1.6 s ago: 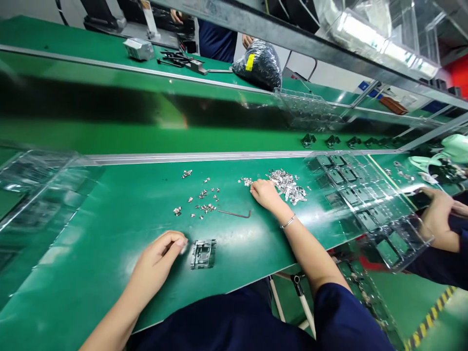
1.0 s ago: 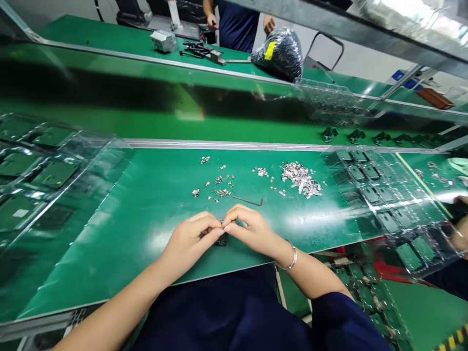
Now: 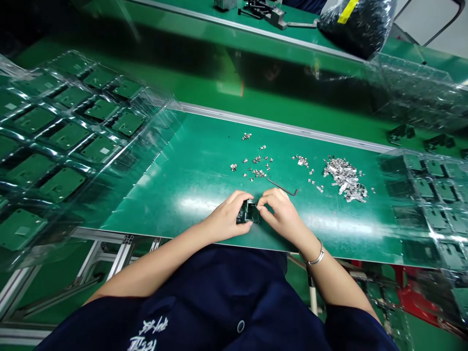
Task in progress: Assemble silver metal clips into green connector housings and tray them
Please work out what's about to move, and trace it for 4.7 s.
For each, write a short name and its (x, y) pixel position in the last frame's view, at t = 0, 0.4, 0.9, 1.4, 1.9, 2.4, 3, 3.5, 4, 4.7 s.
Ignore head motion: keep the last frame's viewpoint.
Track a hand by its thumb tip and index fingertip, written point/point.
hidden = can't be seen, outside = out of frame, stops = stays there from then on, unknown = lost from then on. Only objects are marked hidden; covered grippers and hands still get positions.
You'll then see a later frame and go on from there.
green connector housing: (248, 212) (249, 215) (246, 216) (249, 203) (252, 203) (252, 203) (252, 202) (260, 198) (254, 208) (252, 206)
dark L-shaped hex key: (282, 188) (282, 188) (282, 188) (281, 189) (269, 201) (266, 202) (263, 203) (283, 186) stops
left hand: (248, 221)/(254, 200) (248, 222)/(255, 202) (245, 203)/(245, 206) (248, 204)/(251, 188) (243, 211)/(250, 190) (243, 210)/(250, 190) (243, 210)/(250, 190) (249, 217)/(248, 188) (248, 213)/(254, 190) (250, 201)/(259, 194)
right hand: (260, 206)/(259, 209) (260, 204)/(258, 207) (253, 205)/(253, 210) (265, 195)/(262, 198) (270, 198)/(267, 200) (265, 201)/(264, 203) (268, 206)/(264, 208) (257, 210)/(255, 211) (323, 192)/(321, 193) (263, 201)/(260, 203)

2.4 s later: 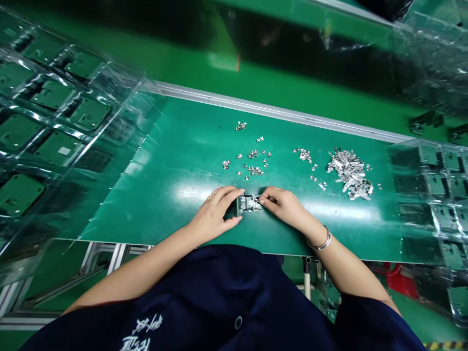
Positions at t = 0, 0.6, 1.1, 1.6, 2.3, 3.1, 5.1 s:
green connector housing: (247, 205) (248, 203) (256, 200) (249, 212) (246, 211) (245, 211) hidden
dark L-shaped hex key: (263, 200) (260, 201) (285, 184) stops
left hand: (238, 212)/(244, 190) (238, 212)/(245, 190) (243, 220)/(242, 191) (243, 217)/(249, 192) (244, 204)/(255, 196) (247, 203)/(255, 198) (78, 116)/(109, 101)
right hand: (263, 200)/(261, 202) (265, 205)/(261, 207) (252, 215)/(250, 214) (327, 189)/(324, 190) (260, 206)/(256, 208) (256, 204)/(254, 208) unknown

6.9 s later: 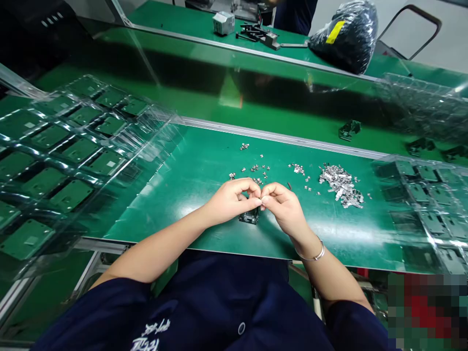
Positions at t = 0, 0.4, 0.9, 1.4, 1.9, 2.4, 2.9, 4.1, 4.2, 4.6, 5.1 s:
left hand: (262, 199)/(260, 201) (255, 215)/(254, 188) (247, 223)/(251, 206) (248, 225)/(252, 206) (246, 212)/(253, 205) (246, 209)/(252, 201) (250, 217)/(254, 202) (236, 204)/(238, 199) (235, 204)/(237, 200) (249, 223)/(256, 205) (252, 225)/(256, 211)
right hand: (261, 196)/(263, 199) (275, 195)/(276, 199) (254, 213)/(253, 216) (256, 211)/(255, 214) (254, 212)/(253, 214) (252, 207)/(251, 212) (256, 208)/(251, 204) (309, 190)/(306, 191) (310, 189)/(308, 191) (271, 212)/(270, 215) (261, 213)/(258, 216)

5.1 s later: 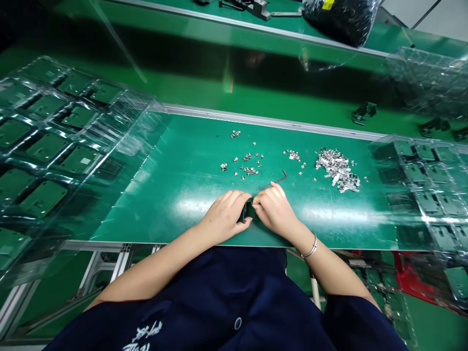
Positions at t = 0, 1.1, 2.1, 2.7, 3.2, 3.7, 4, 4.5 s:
green connector housing: (247, 211) (243, 207) (244, 207) (241, 203) (247, 205) (246, 206) (251, 208) (245, 202)
dark L-shaped hex key: (276, 181) (276, 181) (255, 202) (260, 192) (272, 183) stops
left hand: (247, 216)/(251, 202) (240, 199)/(245, 190) (234, 220)/(239, 197) (234, 216)/(234, 197) (238, 214)/(243, 191) (231, 207)/(234, 185) (256, 215)/(259, 212) (244, 208)/(244, 212)
right hand: (256, 204)/(253, 207) (254, 196)/(252, 200) (258, 203)/(256, 206) (259, 198)/(256, 197) (289, 197)/(283, 192) (333, 190)/(331, 191) (274, 221)/(272, 226) (248, 210)/(247, 211)

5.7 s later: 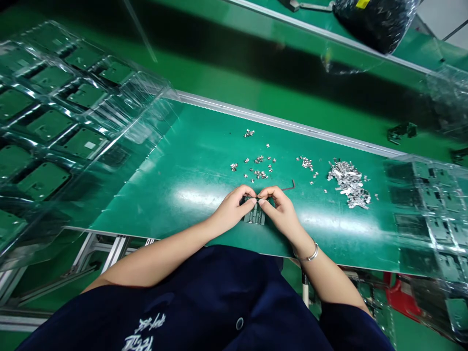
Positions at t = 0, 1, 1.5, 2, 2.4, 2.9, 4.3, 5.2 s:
green connector housing: (254, 211) (317, 165) (373, 125) stops
green connector housing: (84, 142) (73, 134) (67, 129) (70, 165) (250, 217) (257, 213) (258, 213) (253, 215)
left hand: (255, 198)/(257, 197) (191, 184)/(195, 185) (75, 139)/(107, 137) (39, 187)/(95, 140) (233, 197)/(240, 181) (244, 133)/(247, 136) (259, 234)/(261, 213) (254, 225)/(262, 205)

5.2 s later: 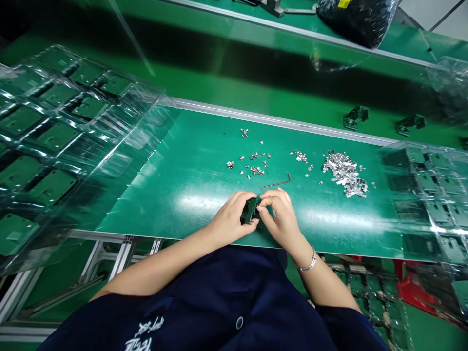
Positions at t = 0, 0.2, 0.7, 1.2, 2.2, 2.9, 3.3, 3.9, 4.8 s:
dark L-shaped hex key: (276, 184) (276, 184) (276, 184) (276, 184) (276, 184) (276, 184) (276, 184) (276, 184) (265, 197)
left hand: (252, 219)/(258, 199) (254, 219)/(259, 199) (251, 219)/(257, 197) (253, 203)/(258, 196) (249, 198)/(250, 191) (251, 213)/(257, 196) (253, 215)/(262, 201) (249, 203)/(252, 206) (244, 214)/(244, 194)
right hand: (262, 206)/(260, 208) (263, 205)/(261, 207) (260, 203)/(259, 205) (257, 204)/(256, 207) (273, 188)/(268, 187) (281, 195)/(280, 199) (265, 203)/(262, 205) (258, 204)/(257, 208) (268, 195)/(264, 197)

